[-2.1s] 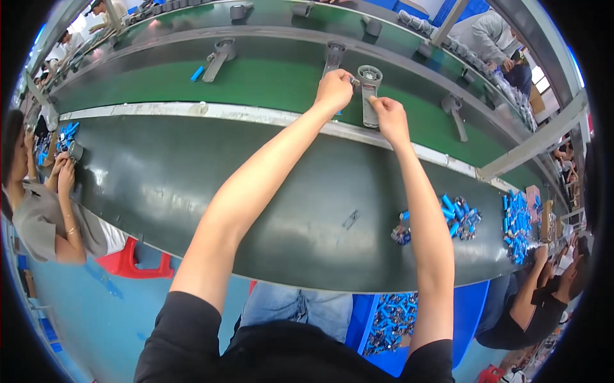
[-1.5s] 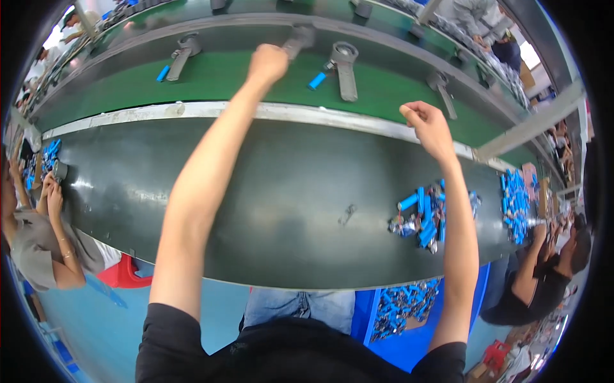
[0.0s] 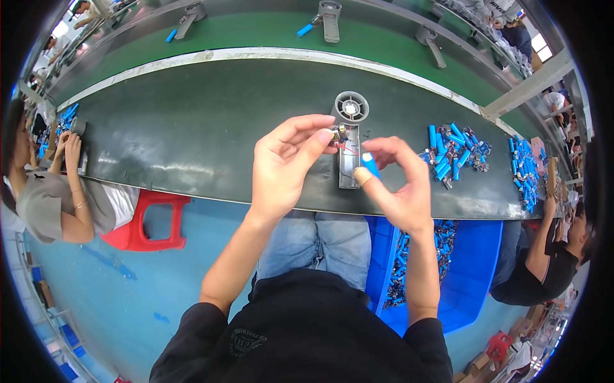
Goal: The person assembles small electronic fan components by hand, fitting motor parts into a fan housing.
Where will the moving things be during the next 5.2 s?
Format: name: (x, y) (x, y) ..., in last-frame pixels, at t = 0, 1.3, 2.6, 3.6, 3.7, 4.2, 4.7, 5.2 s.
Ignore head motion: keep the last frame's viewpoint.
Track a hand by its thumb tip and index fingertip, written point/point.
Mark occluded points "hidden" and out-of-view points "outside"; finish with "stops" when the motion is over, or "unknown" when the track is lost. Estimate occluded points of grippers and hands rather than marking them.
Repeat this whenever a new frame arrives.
blue battery with circuit board: (363, 158) hidden (332, 153) (333, 153) (333, 153) (326, 156) (322, 158) (322, 159)
left hand: (326, 133)/(332, 118) (351, 150)/(347, 143) (324, 150)/(332, 129) (322, 149)/(336, 134) (322, 149)/(336, 134) (321, 148)/(334, 135) (323, 148)/(336, 135) (317, 146)/(334, 135)
right hand: (359, 175)/(366, 153) (351, 131)/(350, 140) (344, 142)/(346, 135) stops

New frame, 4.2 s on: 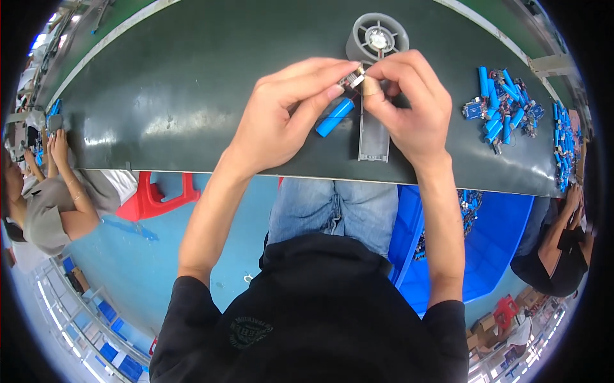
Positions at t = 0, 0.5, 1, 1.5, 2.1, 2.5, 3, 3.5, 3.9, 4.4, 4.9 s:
gray fan housing: (376, 81) (376, 81) (376, 81) (376, 81) (376, 81) (376, 81) (376, 81) outside outside hidden hidden
blue battery with circuit board: (339, 109) (331, 115) (332, 116) (329, 112) (330, 114) (331, 112) (333, 104) outside outside stops
gray fan housing: hidden hidden hidden hidden hidden hidden hidden hidden outside outside (375, 78)
left hand: (333, 88)/(353, 69) (336, 88)/(356, 68) (328, 85)/(352, 68) (331, 86)/(354, 66) (326, 86)/(352, 69) (330, 87)/(353, 68) (329, 85)/(350, 59) outside outside outside (363, 102)/(343, 122)
right hand: (370, 80)/(376, 73) (370, 78)/(376, 69) (372, 80)/(376, 73) (370, 78)/(375, 71) (369, 77)/(373, 70) (366, 76)/(374, 71) (390, 98)/(400, 90) outside outside (480, 40)/(481, 46) (476, 77)/(486, 82)

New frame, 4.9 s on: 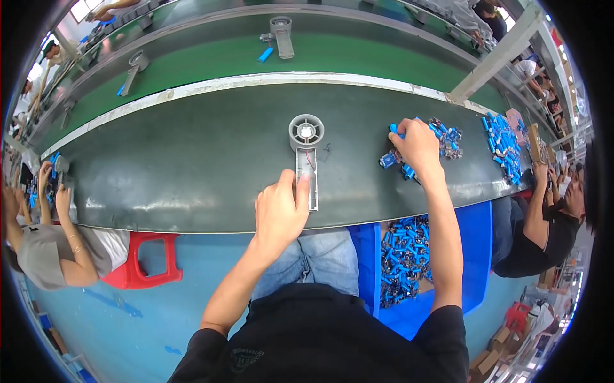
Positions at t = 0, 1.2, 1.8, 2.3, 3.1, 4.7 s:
blue battery with circuit board: (395, 131) (346, 143) (255, 202) (287, 176) (279, 169) (282, 185)
left hand: (304, 177)/(294, 193) (336, 168)/(335, 148) (248, 176)/(264, 171) (305, 169)/(297, 175) (280, 167)/(288, 148) (287, 181)/(294, 149)
right hand: (393, 134)/(403, 134) (386, 128)/(373, 147) (324, 179)/(326, 169) (311, 165)/(308, 156) (306, 166)/(305, 163) (304, 163)/(301, 160)

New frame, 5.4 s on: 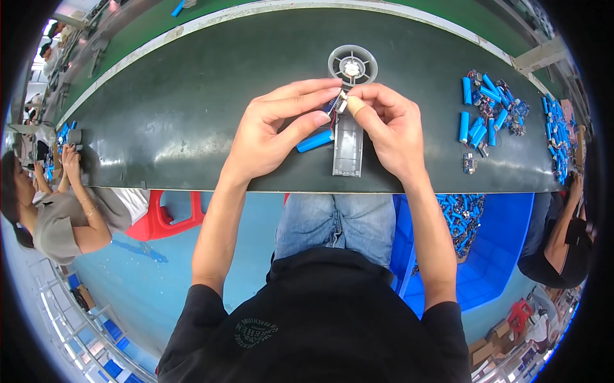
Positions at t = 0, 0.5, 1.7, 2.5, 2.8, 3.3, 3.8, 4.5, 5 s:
gray fan housing: (350, 107) (350, 107) (350, 107) (324, 39) outside outside stops
blue battery with circuit board: (320, 133) (319, 137) (298, 136) hidden outside outside stops
left hand: (323, 118)/(337, 93) (322, 123)/(336, 99) (317, 121)/(334, 100) (287, 79)/(292, 38) outside outside/(270, 18) (288, 19)/(264, 38) (287, 19)/(262, 36) unknown
right hand: (350, 101)/(343, 99) (349, 110)/(348, 103) (346, 109)/(351, 102) (351, 63)/(354, 67) outside (332, 3)/(344, 11) (305, 48)/(320, 59) stops

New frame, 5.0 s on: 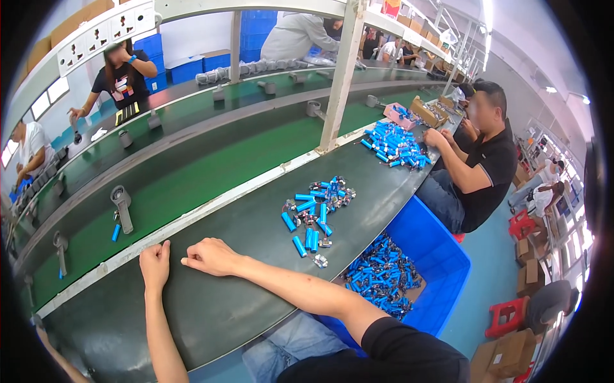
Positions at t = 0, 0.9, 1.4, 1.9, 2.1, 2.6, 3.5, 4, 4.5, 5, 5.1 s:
gray fan housing: (316, 110) (316, 110) (316, 110) (316, 110) (316, 110) (316, 110) (316, 110) (268, 122) (249, 148) (223, 278) (229, 276)
right hand: (186, 262)/(198, 263) (185, 260)/(208, 259) (185, 261)/(207, 259) (184, 263)/(205, 261) (187, 260)/(207, 259) (181, 252)/(198, 253) (166, 247)/(178, 259) (284, 126)/(295, 129) (273, 157)/(270, 160) (285, 268)/(279, 267) (322, 215)/(318, 217)

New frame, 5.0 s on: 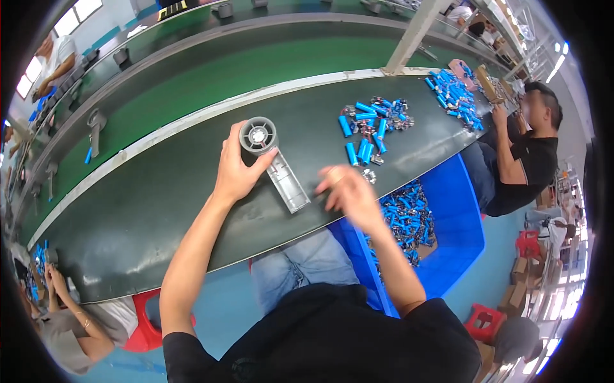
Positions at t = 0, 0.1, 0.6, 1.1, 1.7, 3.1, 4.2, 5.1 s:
blue battery with circuit board: hidden hidden (411, 99) (350, 155) (242, 201) (262, 190) stops
left hand: (274, 153)/(256, 124) (276, 158)/(259, 128) (282, 157)/(260, 118) (272, 145)/(285, 124) (244, 195)/(240, 175) (258, 168)/(261, 159) (264, 178)/(268, 157) (262, 182)/(268, 163)
right hand: (333, 172)/(325, 171) (383, 130)/(377, 131) (424, 95)/(422, 94) (386, 117)/(375, 113) (305, 165)/(300, 159) (275, 164)/(273, 157) (280, 163)/(280, 161) (278, 168)/(278, 163)

